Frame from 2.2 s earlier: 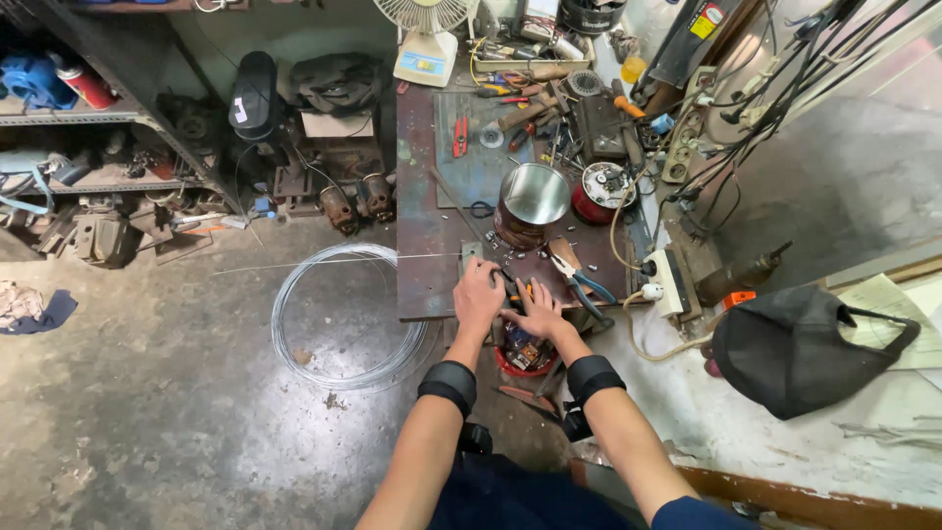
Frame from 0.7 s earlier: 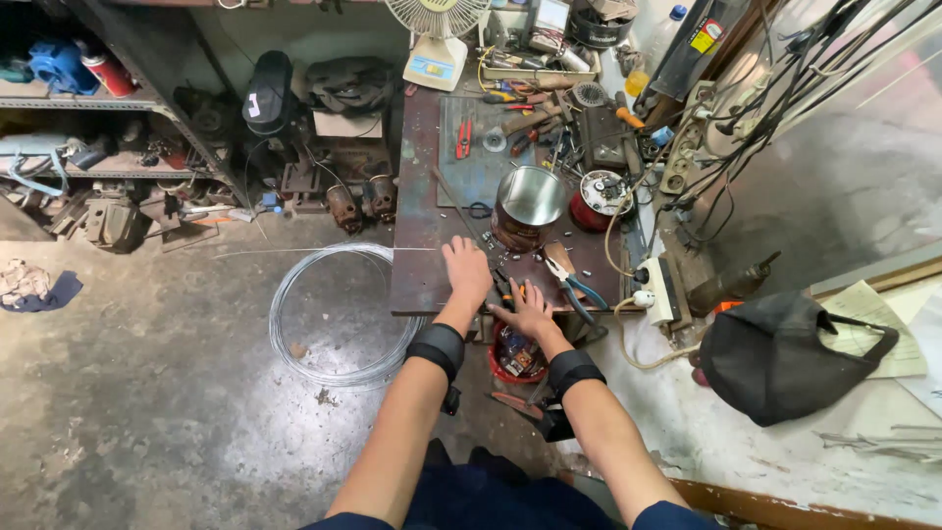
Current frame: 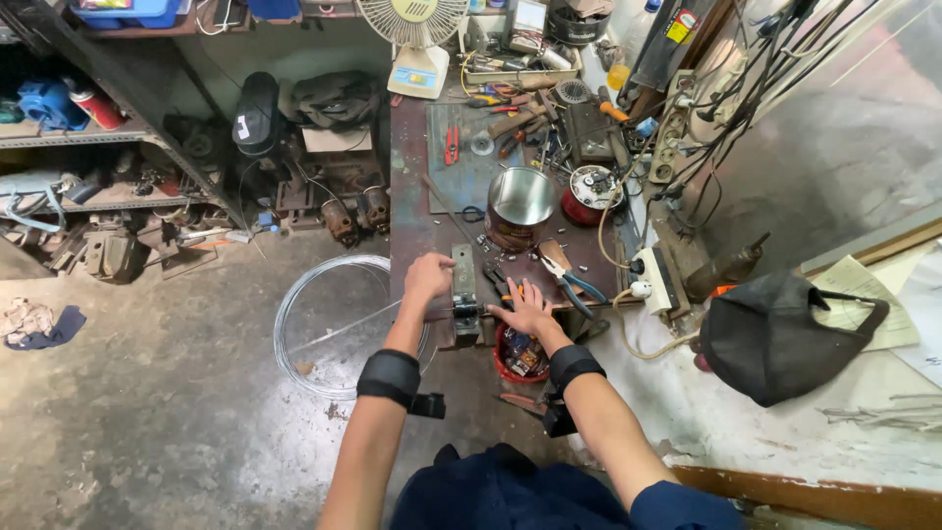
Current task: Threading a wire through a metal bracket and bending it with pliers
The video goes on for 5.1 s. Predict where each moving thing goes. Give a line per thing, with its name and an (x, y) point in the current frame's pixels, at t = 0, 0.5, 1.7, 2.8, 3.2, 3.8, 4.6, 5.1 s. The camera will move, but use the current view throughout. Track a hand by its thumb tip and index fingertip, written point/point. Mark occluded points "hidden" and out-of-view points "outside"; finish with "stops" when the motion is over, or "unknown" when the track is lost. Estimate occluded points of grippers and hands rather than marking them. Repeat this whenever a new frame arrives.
thin straight wire piece: (358, 321) (419, 324) (435, 323) (437, 324) stops
metal crank handle: (481, 289) (481, 289) (477, 287) (475, 287) (476, 284) (474, 293) (479, 321) (485, 325)
left hand: (450, 272)/(452, 264) (443, 304)/(443, 289) (447, 318)/(448, 309) (448, 319)/(449, 308) (448, 320)/(448, 309) (448, 317)/(448, 306) (452, 318)/(453, 310) (454, 319)/(455, 315)
right hand: (488, 310)/(511, 278) (489, 308)/(510, 280) (478, 268)/(478, 265) (462, 271)/(473, 281) (468, 272)/(482, 261) (472, 275)/(476, 283) (477, 322)/(484, 334) (491, 334)/(492, 335)

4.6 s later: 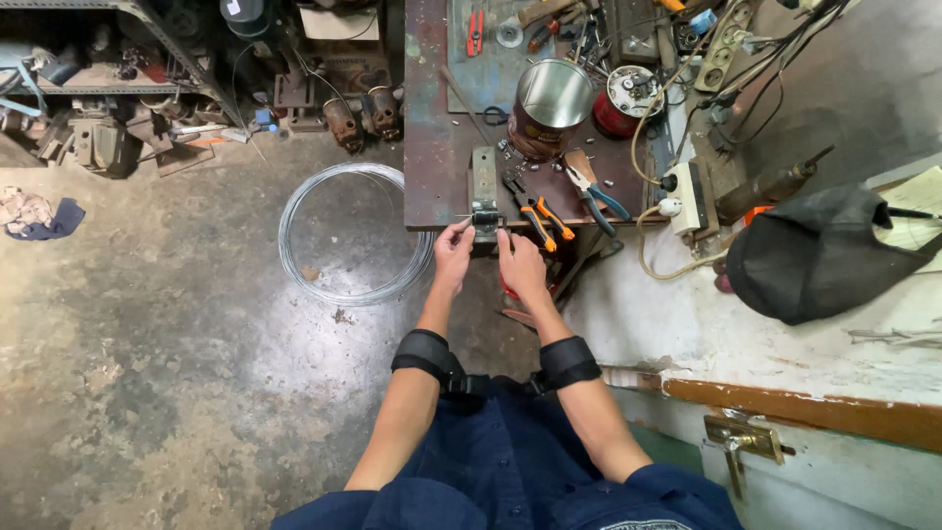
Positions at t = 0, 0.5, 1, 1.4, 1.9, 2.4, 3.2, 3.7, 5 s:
metal crank handle: (503, 231) (510, 235) (514, 206) (509, 198) (506, 198) (506, 235) (508, 189) (504, 236) (510, 237)
right hand: (501, 232)/(506, 245) (516, 245)/(516, 246) (521, 197)/(522, 208) (517, 176)/(512, 184) (506, 173)/(506, 177) (511, 242)/(512, 241) (513, 169)/(514, 166) (513, 245)/(513, 244) (519, 244)/(519, 247)

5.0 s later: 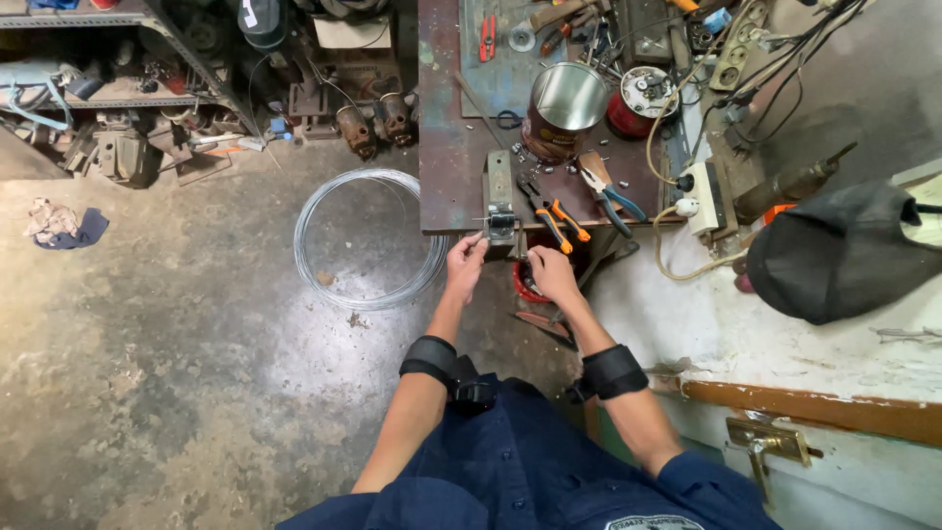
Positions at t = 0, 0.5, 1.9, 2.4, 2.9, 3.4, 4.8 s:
metal crank handle: (521, 244) (524, 207) (520, 197) (521, 245) (524, 196) (520, 238) (529, 222)
right hand: (530, 251)/(530, 254) (538, 191)/(537, 187) (529, 178)/(525, 173) (531, 257)/(530, 256) (534, 181)/(534, 176) (523, 241)/(525, 242) (542, 224)/(539, 221)

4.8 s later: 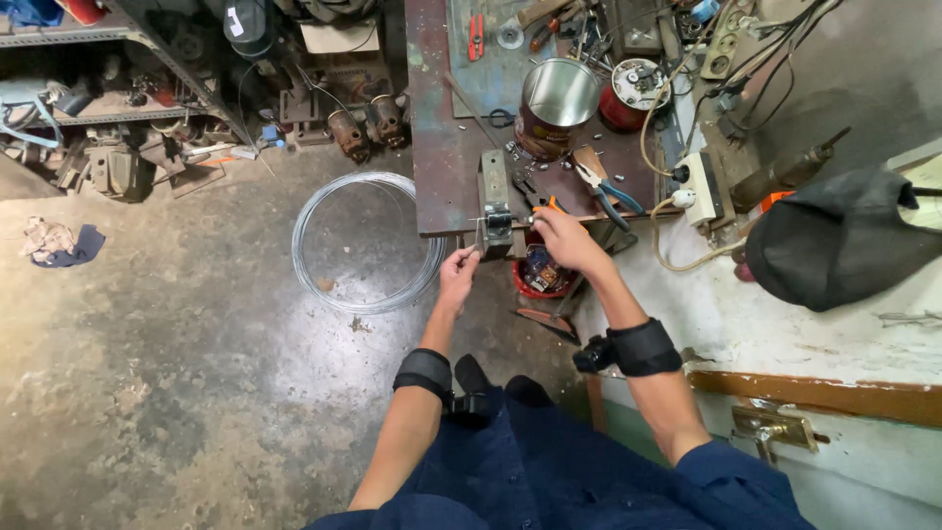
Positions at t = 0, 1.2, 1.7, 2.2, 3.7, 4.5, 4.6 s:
right hand: (537, 224)/(534, 220) (531, 193)/(530, 189) (520, 239)/(520, 234) (535, 203)/(533, 205) (512, 224)/(514, 222) (528, 185)/(532, 203) (525, 180)/(530, 195)

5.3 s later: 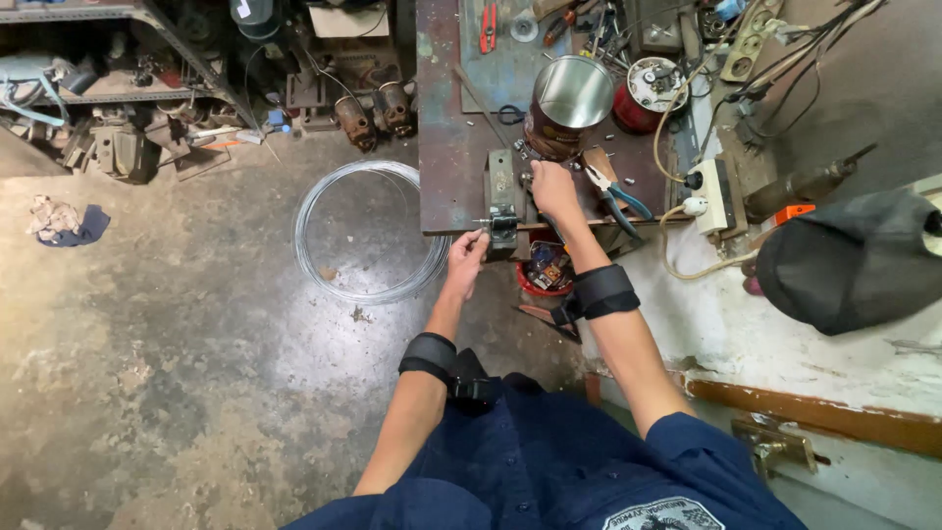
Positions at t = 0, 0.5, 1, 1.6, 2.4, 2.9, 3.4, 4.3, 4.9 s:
metal crank handle: (525, 196) (522, 219) (527, 241) (521, 193) (532, 203) (523, 224) (531, 195) (536, 214) (525, 214)
right hand: (532, 157)/(535, 169) (526, 214)/(527, 215) (540, 241)/(544, 256) (527, 159)/(531, 172) (548, 179)/(549, 192) (530, 235)/(530, 233) (547, 169)/(547, 177) (548, 212)/(550, 224) (524, 209)/(526, 206)

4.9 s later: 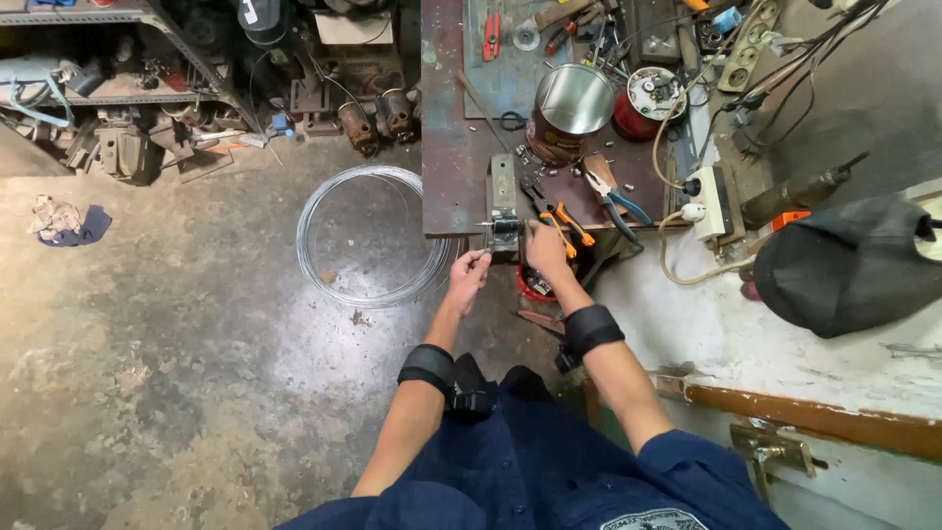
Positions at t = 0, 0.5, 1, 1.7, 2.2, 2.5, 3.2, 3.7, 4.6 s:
metal crank handle: (525, 230) (536, 225) (526, 225) (532, 211) (524, 246) (537, 233) (526, 240) (536, 215) (537, 224)
right hand: (524, 225)/(526, 222) (550, 210)/(553, 226) (526, 216)/(530, 222) (543, 182)/(545, 194) (529, 246)/(526, 249) (551, 224)/(549, 234) (531, 242)/(533, 250) (550, 185)/(550, 197) (552, 209)/(553, 217)

